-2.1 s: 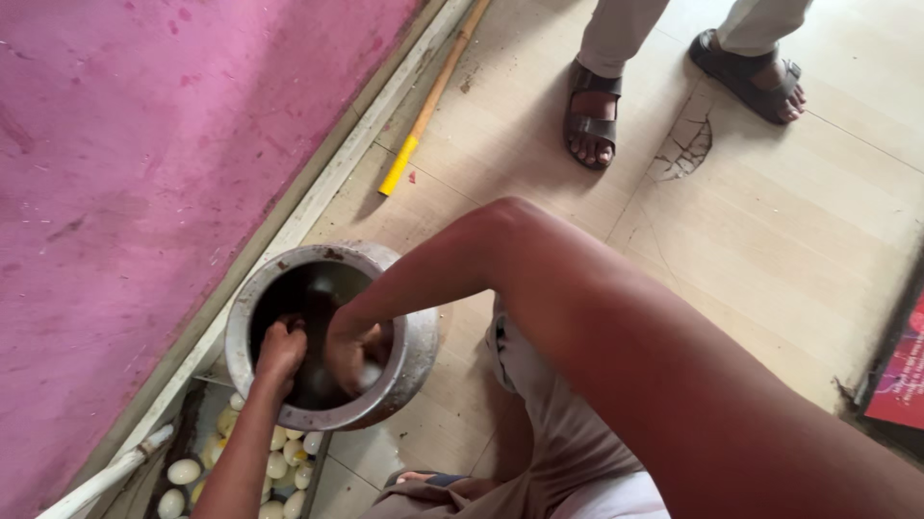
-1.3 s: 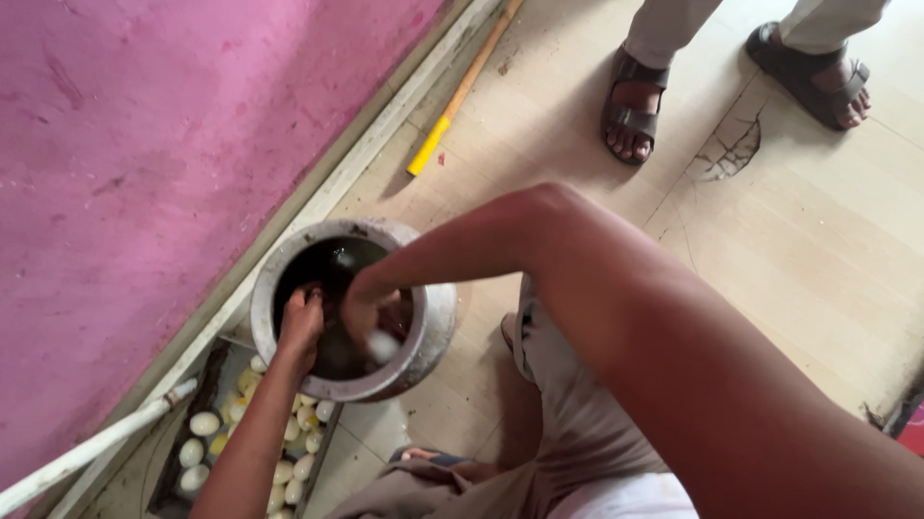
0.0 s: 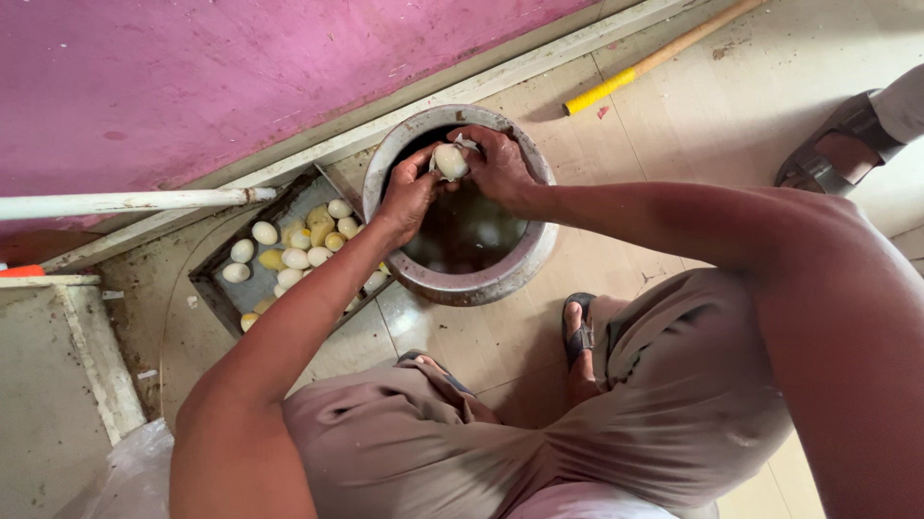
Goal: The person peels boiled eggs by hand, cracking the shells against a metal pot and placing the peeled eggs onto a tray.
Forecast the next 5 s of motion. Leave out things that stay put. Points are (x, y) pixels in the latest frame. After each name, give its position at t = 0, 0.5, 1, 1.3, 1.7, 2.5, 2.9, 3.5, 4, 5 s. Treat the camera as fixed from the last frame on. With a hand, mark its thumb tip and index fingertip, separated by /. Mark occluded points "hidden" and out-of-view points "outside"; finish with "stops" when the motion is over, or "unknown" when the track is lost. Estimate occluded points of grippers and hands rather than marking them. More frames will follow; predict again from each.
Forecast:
white boiled egg: (449, 161) (448, 163) (444, 167) (443, 171) (459, 176) (466, 163) (470, 156) (300, 192) stops
left hand: (448, 167)/(448, 143) (448, 164)/(444, 143) (445, 166)/(445, 146) (460, 177)/(441, 151) (469, 195)/(462, 153) (464, 199)/(461, 182) (479, 171)/(477, 147) (315, 206)/(313, 193) (324, 132)/(327, 122) (445, 157)/(458, 150)
right hand: (466, 153)/(455, 140) (469, 155)/(454, 139) (463, 154)/(458, 134) (470, 175)/(466, 149) (468, 164)/(466, 158) (492, 223)/(490, 210) (495, 255)/(492, 248) (489, 256)/(488, 264) (495, 270)/(486, 279) (462, 167)/(457, 152)

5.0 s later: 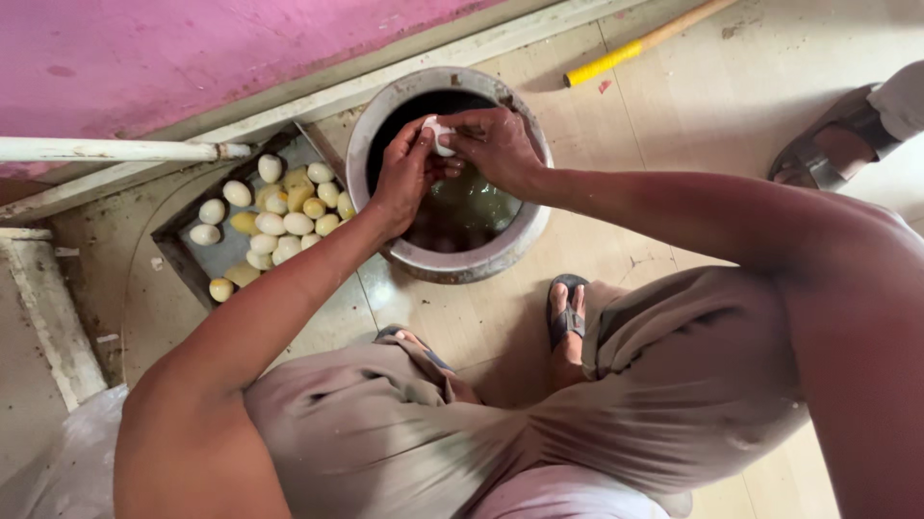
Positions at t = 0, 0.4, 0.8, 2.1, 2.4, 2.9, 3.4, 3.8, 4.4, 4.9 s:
white boiled egg: (439, 137) (440, 127) (441, 131) (431, 119) (424, 114) (412, 103) (397, 89) (246, 192) (224, 228) (224, 228)
left hand: (429, 127)/(442, 120) (444, 135)/(444, 107) (450, 151)/(444, 104) (438, 123)/(432, 107) (443, 125)/(433, 109) (442, 179)/(444, 166) (416, 120)/(428, 105) (267, 198)/(267, 189) (372, 73)/(374, 53) (424, 137)/(423, 123)
right hand: (447, 139)/(442, 123) (452, 124)/(445, 108) (454, 125)/(452, 106) (464, 131)/(461, 123) (477, 168)/(468, 154) (473, 173)/(467, 162) (480, 177)/(477, 166) (482, 196)/(481, 188) (452, 213)/(443, 218) (454, 199)/(433, 199)

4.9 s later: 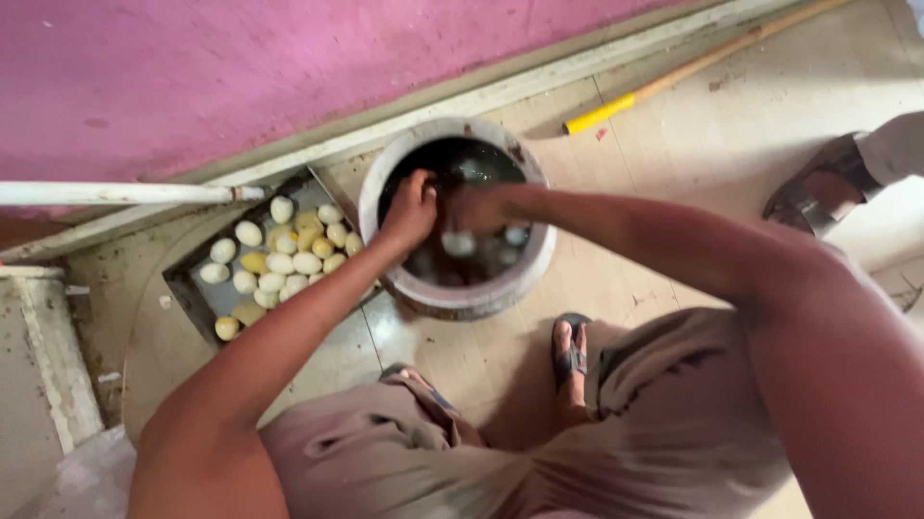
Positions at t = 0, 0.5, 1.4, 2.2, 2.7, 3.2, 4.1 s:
white boiled egg: (458, 241) (442, 158) (444, 158) (436, 165) stops
left hand: (431, 176)/(431, 163) (429, 148)/(439, 147) (448, 173)/(447, 139) (439, 163)/(443, 148) (427, 155)/(437, 138) (444, 178)/(436, 138) (451, 184)/(446, 141)
right hand: (461, 237)/(440, 235) (443, 156)/(435, 141) (458, 140)/(452, 128) (459, 165)/(450, 144) (469, 162)/(457, 139) (452, 153)/(453, 143) (452, 161)/(454, 165)

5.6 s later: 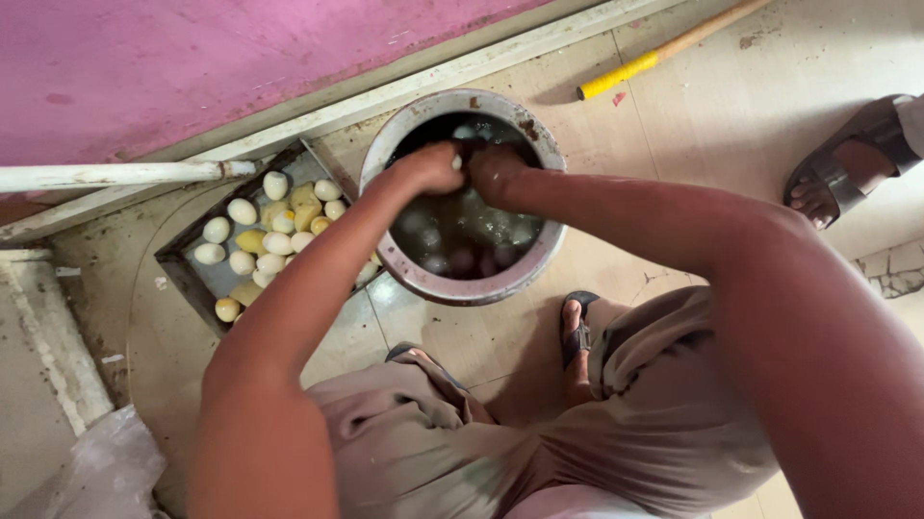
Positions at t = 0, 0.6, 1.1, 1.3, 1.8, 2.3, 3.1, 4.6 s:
white boiled egg: (455, 163) (438, 165) (435, 169) (432, 167) (279, 184) (281, 202) (286, 246) (286, 246)
white boiled egg: hidden hidden hidden hidden hidden hidden (451, 267) (462, 169)
left hand: (459, 178)/(460, 165) (459, 166)/(455, 154) (451, 164)/(449, 156) (454, 169)/(447, 160) (302, 190)/(298, 179) (319, 130)/(319, 114) (422, 190)/(437, 180) (453, 179)/(456, 129)
right hand: (487, 185)/(485, 180) (484, 196)/(484, 170) (472, 181)/(479, 171) (467, 195)/(478, 184) (473, 186)/(464, 149) (478, 196)/(469, 177) (451, 286)/(444, 287) (469, 154)/(461, 133)

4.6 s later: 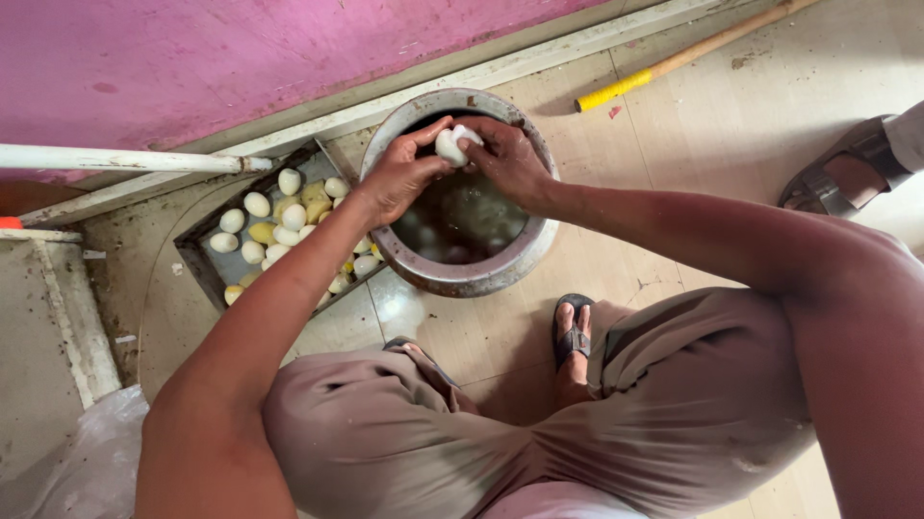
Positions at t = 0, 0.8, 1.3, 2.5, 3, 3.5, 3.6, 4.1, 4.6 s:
white boiled egg: (452, 144) (435, 139) (448, 162) (452, 153) (300, 182) (218, 239) stops
white boiled egg: hidden hidden hidden hidden hidden (447, 218) (457, 257) (468, 252) (451, 165)
left hand: (449, 164)/(454, 122) (452, 155)/(448, 123) (455, 181)/(462, 149) (463, 175)/(470, 163) (326, 197)/(326, 189) (312, 170)/(315, 157) (342, 140)/(345, 121) (426, 174)/(443, 161) (432, 156)/(433, 136)
right hand: (464, 142)/(458, 124) (472, 158)/(476, 138) (460, 150)/(464, 149) (490, 209)/(480, 199) (461, 247)/(459, 240) (442, 222)/(439, 221) (450, 238)/(440, 239) (469, 264)/(459, 266) (449, 175)/(443, 159)

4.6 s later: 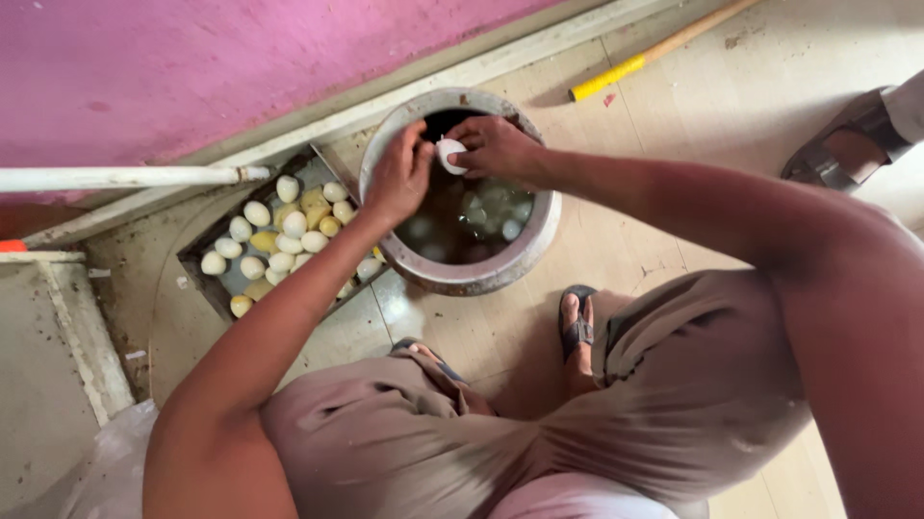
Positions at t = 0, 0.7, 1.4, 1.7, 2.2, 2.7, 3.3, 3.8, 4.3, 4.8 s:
white boiled egg: (452, 156) (448, 150) (441, 155) (432, 172) hidden hidden (310, 162) stops
white boiled egg: hidden hidden hidden hidden hidden hidden hidden (455, 227) (457, 227) (449, 146)
left hand: (432, 148)/(432, 128) (455, 164)/(447, 128) (448, 155)/(448, 135) (448, 177)/(442, 164) (447, 206)/(451, 193) (451, 184)/(464, 168) (329, 180)/(329, 157) (347, 107)/(342, 82) (431, 144)/(448, 124) (432, 139)/(433, 115)
right hand: (450, 166)/(443, 150) (458, 142)/(452, 132) (477, 139)/(469, 134) (479, 198)/(467, 181) (496, 204)/(481, 194) (503, 216)/(489, 208) (502, 234)/(493, 228) (451, 228)/(449, 234) (464, 232)/(448, 237) (451, 159)/(447, 142)

